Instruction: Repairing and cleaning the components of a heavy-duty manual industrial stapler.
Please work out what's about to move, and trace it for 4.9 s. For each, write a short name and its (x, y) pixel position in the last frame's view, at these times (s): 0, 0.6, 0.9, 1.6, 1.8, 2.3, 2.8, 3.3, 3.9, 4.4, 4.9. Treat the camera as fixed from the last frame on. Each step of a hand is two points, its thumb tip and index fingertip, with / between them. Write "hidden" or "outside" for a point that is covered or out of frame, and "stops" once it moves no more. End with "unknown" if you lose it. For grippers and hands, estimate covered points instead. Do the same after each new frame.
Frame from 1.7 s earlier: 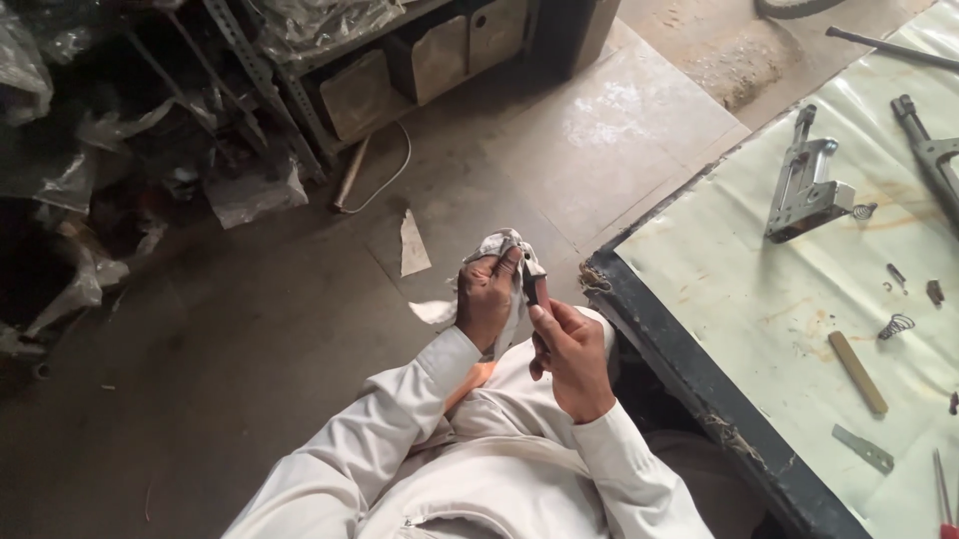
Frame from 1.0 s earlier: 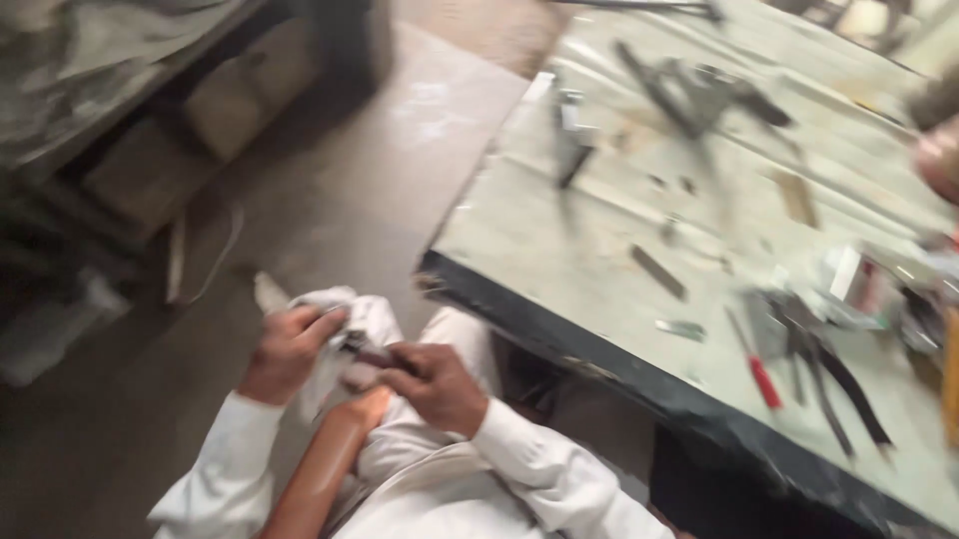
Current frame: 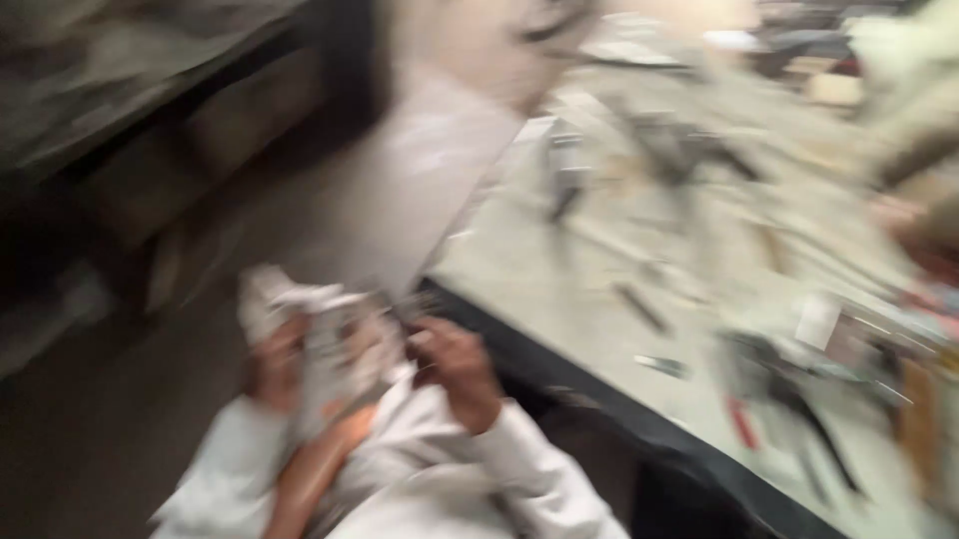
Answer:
stained white rag: (315, 332) (335, 362) (326, 339) (309, 344) (311, 354) (324, 385) (354, 384) (373, 360) (370, 335) (387, 351) (379, 366)
black and maroon stapler handle: (411, 332) (374, 347) (373, 344) (352, 360) (354, 359) (354, 349) (345, 347) (333, 349) (347, 383) (347, 382) (357, 378)
left hand: (300, 321)/(322, 319) (356, 339)/(364, 335) (343, 333)/(345, 325) (288, 328)/(305, 332) (275, 321)/(300, 344) (326, 356)/(338, 349) (350, 357)/(369, 357) (325, 356)/(347, 363) (352, 391)/(355, 397) (340, 396)/(329, 388) (354, 397)/(343, 389)
right hand: (423, 338)/(410, 326) (389, 378)/(379, 343) (389, 379)/(391, 339) (376, 392)/(377, 362) (379, 389)/(383, 356) (379, 375)/(377, 353) (387, 353)/(365, 373) (371, 393)/(360, 366) (369, 361)/(363, 348) (395, 346)/(385, 345) (367, 366)/(360, 355)

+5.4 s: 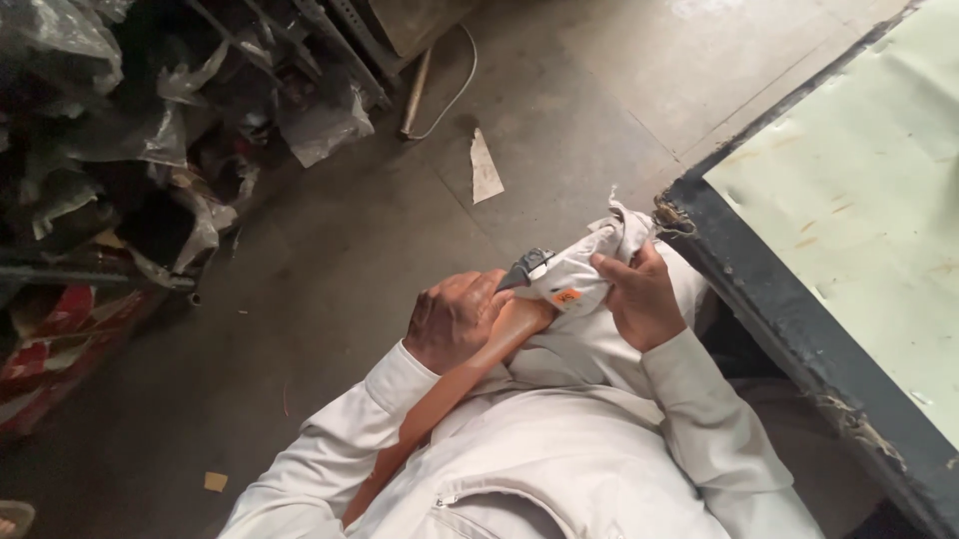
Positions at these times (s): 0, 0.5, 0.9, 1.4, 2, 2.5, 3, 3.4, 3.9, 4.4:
stained white rag: (587, 260) (563, 268) (575, 254) (556, 256) (598, 259) (565, 230) (592, 245) (564, 246) (601, 255) (601, 237)
black and maroon stapler handle: (514, 277) (524, 282) (531, 282) (532, 279) (521, 268) (536, 276) (519, 258) (535, 265) (521, 253) (557, 290)
left hand: (509, 297)/(500, 275) (516, 302)/(505, 280) (532, 311)/(517, 285) (533, 311)/(520, 280) (511, 290)/(506, 263) (542, 300)/(527, 273) (514, 278)/(520, 257) (526, 276)/(543, 264) (509, 267)/(510, 291) (547, 301)/(564, 296)
right hand: (602, 256)/(603, 238) (564, 261)/(558, 250) (573, 250)/(572, 241) (564, 245)/(558, 244) (616, 251)/(612, 251) (552, 237)/(550, 246) (608, 235)/(592, 220) (555, 253)/(547, 238) (637, 223)/(606, 219) (604, 218)/(597, 210)

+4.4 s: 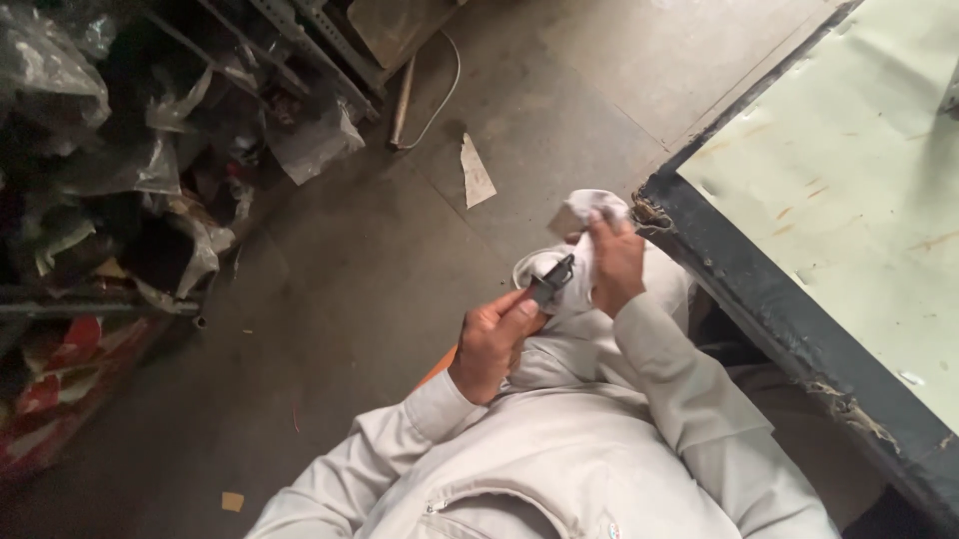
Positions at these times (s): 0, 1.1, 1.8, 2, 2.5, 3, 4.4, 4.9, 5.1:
stained white rag: (584, 232) (539, 230) (552, 239) (551, 239) (564, 253) (563, 253) (559, 263) (561, 270) (575, 257)
black and maroon stapler handle: (541, 289) (519, 280) (518, 281) (519, 282) (517, 288) (521, 295) (514, 291) (510, 286) (500, 281)
left hand: (531, 301)/(549, 294) (520, 287)/(532, 275) (517, 304)/(514, 274) (522, 309)/(507, 274) (523, 320)/(504, 271) (519, 324)/(509, 281) (499, 318)/(502, 278) (482, 309)/(501, 275) (488, 309)/(491, 269)
right hand: (585, 213)/(578, 206) (538, 248)/(531, 226) (552, 256)/(545, 217) (551, 262)/(545, 220) (577, 244)/(565, 214) (565, 248)/(556, 224) (580, 253)/(558, 221) (555, 264)/(557, 229) (580, 260)/(579, 217)

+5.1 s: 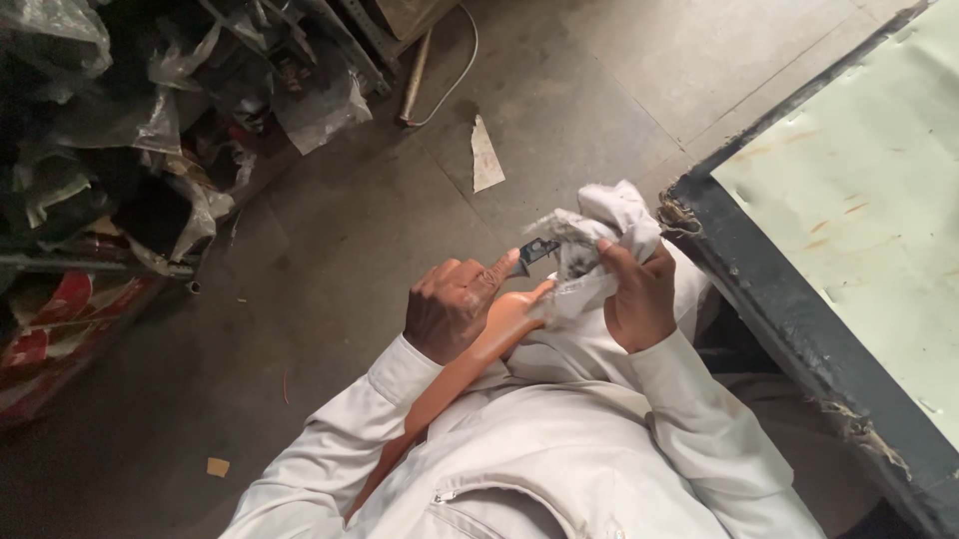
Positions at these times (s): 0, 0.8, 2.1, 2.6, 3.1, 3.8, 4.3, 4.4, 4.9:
stained white rag: (596, 243) (693, 195) (826, 162) stops
black and maroon stapler handle: (520, 260) (542, 160) (776, 87) (696, 243) (518, 281) (492, 263) (490, 261) (492, 261) (495, 268)
gray stapler handle with silver tip: hidden outside outside outside (598, 324) (564, 310) (572, 327) (575, 328) (589, 315)
left hand: (504, 289)/(512, 247) (531, 197)/(542, 184) (761, 119)/(773, 109) (748, 249)/(728, 243) (559, 284)/(572, 267) (533, 266)/(537, 260) (532, 269)/(530, 254) (533, 269)/(532, 254) (534, 274)/(540, 248)
right hand: (604, 246)/(606, 202) (782, 170)/(819, 196) outside outside (630, 347)/(604, 330) (601, 327)/(575, 336) (608, 327)/(578, 341) (613, 327)/(580, 340) (607, 336)/(584, 320)

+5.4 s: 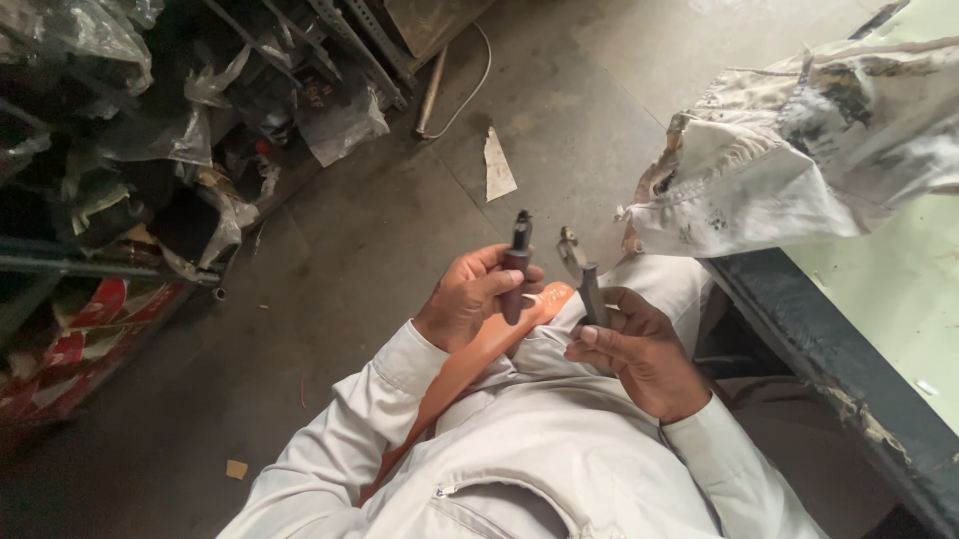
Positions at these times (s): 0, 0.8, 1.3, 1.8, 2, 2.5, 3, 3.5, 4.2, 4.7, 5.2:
black and maroon stapler handle: (515, 265) (551, 289) (556, 295) (555, 299) (556, 300) (555, 300) (555, 299) (550, 299) (534, 275) (553, 260) (657, 273)
gray stapler handle with silver tip: (587, 286) (573, 292) (577, 297) (575, 301) (575, 302) (576, 303) (576, 304) (574, 303) (573, 316) outside outside
left hand: (517, 273)/(529, 256) (542, 303)/(560, 285) (549, 310)/(566, 280) (552, 318)/(566, 281) (552, 320)/(568, 282) (552, 320)/(568, 285) (552, 322)/(569, 285) (546, 321)/(562, 287) (540, 299)/(555, 279) (559, 290)/(572, 264) (653, 324)/(668, 266)
right hand: (593, 330)/(589, 299) (585, 321)/(571, 305) (580, 324)/(564, 308) (578, 328)/(561, 312) (580, 328)/(563, 316) (578, 330)/(562, 313) (579, 333)/(565, 316) (575, 333)/(567, 315) (581, 346)/(585, 318) outside outside

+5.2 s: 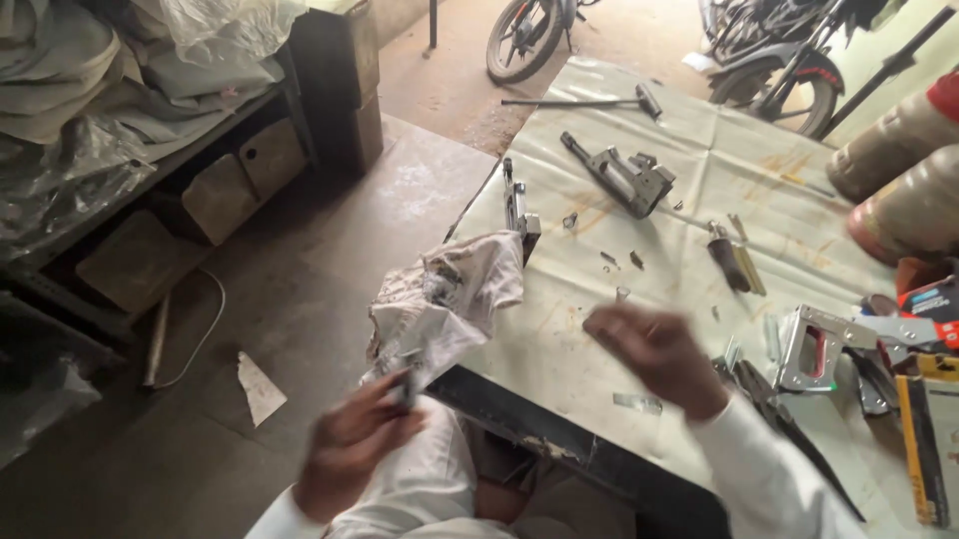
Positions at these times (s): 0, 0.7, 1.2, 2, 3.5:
stained white rag: (442, 302) (453, 298) (411, 316) (438, 412) (380, 422)
black and maroon stapler handle: (405, 386) (691, 343) (680, 357) stops
silver metal stapler body: (518, 213) (518, 213) (518, 213) (534, 219) (279, 343)
left hand: (409, 426)/(406, 377) (469, 356)/(452, 324) (430, 373)/(422, 358) (556, 206)/(542, 213) (261, 326)/(270, 319)
right hand: (602, 332)/(593, 323) (694, 358)/(704, 357) (404, 395)/(395, 387) (419, 418)/(403, 389) (424, 383)/(397, 372)

